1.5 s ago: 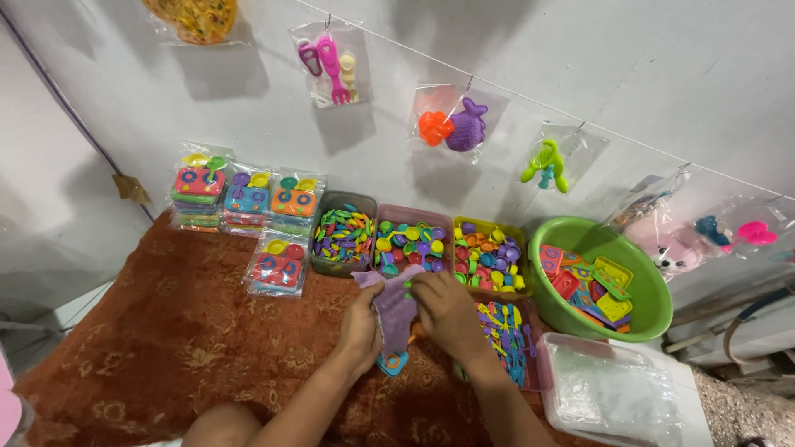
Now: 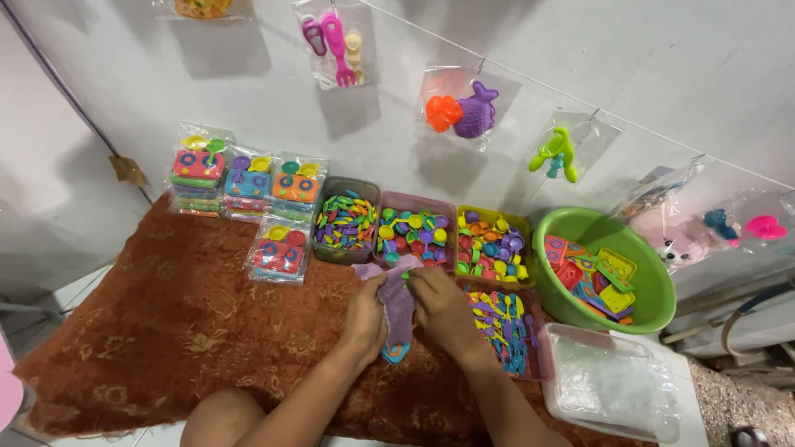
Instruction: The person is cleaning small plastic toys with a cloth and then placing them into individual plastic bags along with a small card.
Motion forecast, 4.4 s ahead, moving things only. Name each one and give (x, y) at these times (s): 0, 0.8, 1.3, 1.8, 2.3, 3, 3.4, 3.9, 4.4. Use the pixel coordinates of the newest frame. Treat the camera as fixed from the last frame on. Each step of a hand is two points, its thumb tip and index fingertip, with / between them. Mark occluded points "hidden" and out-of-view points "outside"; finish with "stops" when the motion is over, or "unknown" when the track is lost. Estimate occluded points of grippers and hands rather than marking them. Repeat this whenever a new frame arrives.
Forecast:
purple cloth: (396, 304) (393, 299) (395, 300) (397, 299) (397, 296) (401, 298) (399, 295) (394, 289) (394, 284)
left hand: (386, 275)/(399, 276) (394, 273)/(402, 284) (387, 272)/(395, 283) (386, 274)/(398, 285) (393, 275)/(401, 286) (398, 280)/(396, 303) (394, 277)/(397, 299) stops

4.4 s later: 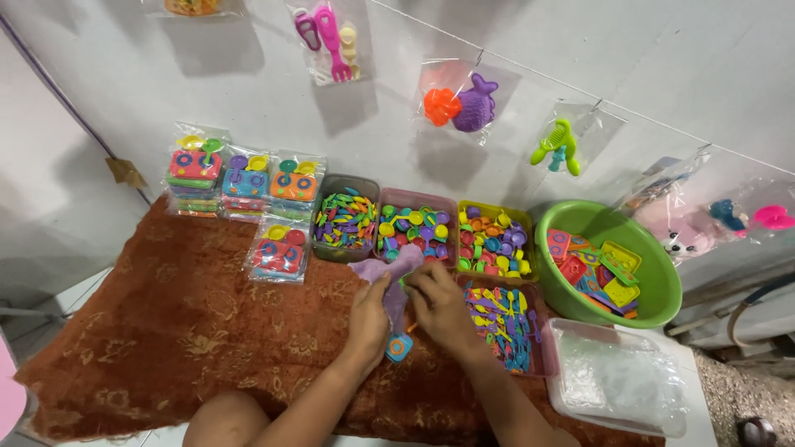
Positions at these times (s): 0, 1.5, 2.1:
purple cloth: (394, 284) (393, 277) (312, 243)
small green plastic toy utensil: (402, 283) (417, 270) (386, 310)
left hand: (391, 269)/(396, 294) (391, 263)/(402, 274) (272, 238)/(292, 229)
right hand: (407, 286)/(404, 285) (421, 274)/(418, 269) (395, 305)/(387, 301)

